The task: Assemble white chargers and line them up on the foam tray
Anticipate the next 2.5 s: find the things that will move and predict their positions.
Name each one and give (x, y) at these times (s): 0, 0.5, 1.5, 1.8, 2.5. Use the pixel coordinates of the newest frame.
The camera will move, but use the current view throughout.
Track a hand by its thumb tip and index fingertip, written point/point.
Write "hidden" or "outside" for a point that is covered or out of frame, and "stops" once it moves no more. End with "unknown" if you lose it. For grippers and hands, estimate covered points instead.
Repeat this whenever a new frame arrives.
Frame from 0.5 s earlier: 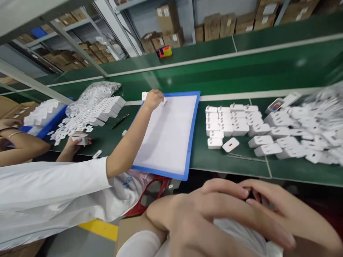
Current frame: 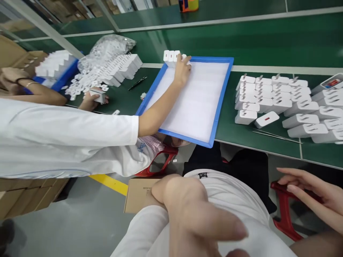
white USB charger: (266, 120) (266, 120) (265, 119) (275, 136) (261, 139)

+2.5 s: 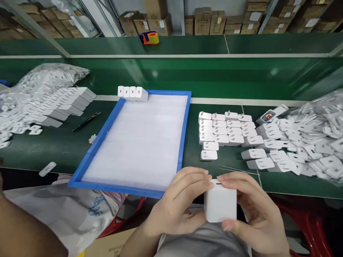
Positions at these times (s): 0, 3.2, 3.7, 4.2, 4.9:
white USB charger: (220, 203) (147, 93) (147, 93) (144, 94) (143, 92)
left hand: (209, 207)/(215, 188) (151, 93)/(143, 89) (151, 92)/(143, 88) (148, 96)/(137, 90) (198, 145)/(199, 145)

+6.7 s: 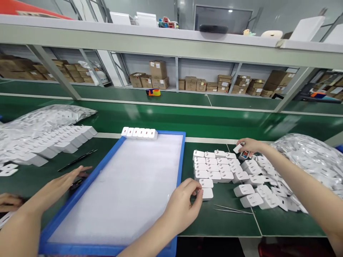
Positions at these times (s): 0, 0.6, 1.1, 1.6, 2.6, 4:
pair of open white chargers: (241, 151) (180, 123) (178, 124) stops
white USB charger: (206, 194) (206, 194) (206, 194) (206, 194) (214, 202) (208, 204)
left hand: (200, 191)/(203, 196) (191, 187)/(191, 189) (194, 187)/(197, 190) (194, 186)/(197, 190) (208, 200)/(202, 193) (213, 203)/(215, 195)
right hand: (235, 152)/(237, 147) (176, 122)/(179, 123) (177, 118)/(182, 116) (229, 154)/(226, 147) (229, 225)/(235, 190) (208, 212)/(212, 193)

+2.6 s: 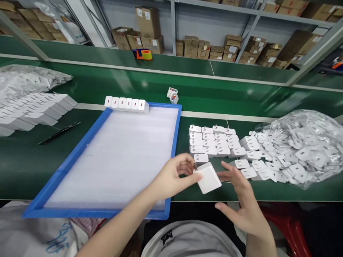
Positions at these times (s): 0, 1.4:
white USB charger: (207, 178) (200, 180)
left hand: (202, 176)/(196, 169) (207, 181)/(209, 171)
right hand: (220, 197)/(232, 167) (201, 186)/(206, 171)

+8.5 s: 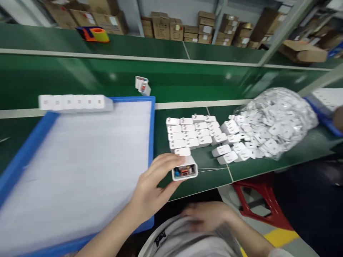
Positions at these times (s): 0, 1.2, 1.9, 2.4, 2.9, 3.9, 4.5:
white USB charger: (184, 169) (188, 174) (183, 181) (183, 180) (183, 177) (183, 178) (193, 197)
white charger end cap: hidden (222, 162) (184, 182) (184, 181) (183, 179) (184, 188) (178, 198)
left hand: (179, 176)/(185, 161) (190, 188)/(193, 165) (172, 188)/(193, 173) (178, 182)/(192, 171) (176, 179)/(189, 168) (178, 186)/(187, 166) (192, 228)/(191, 187)

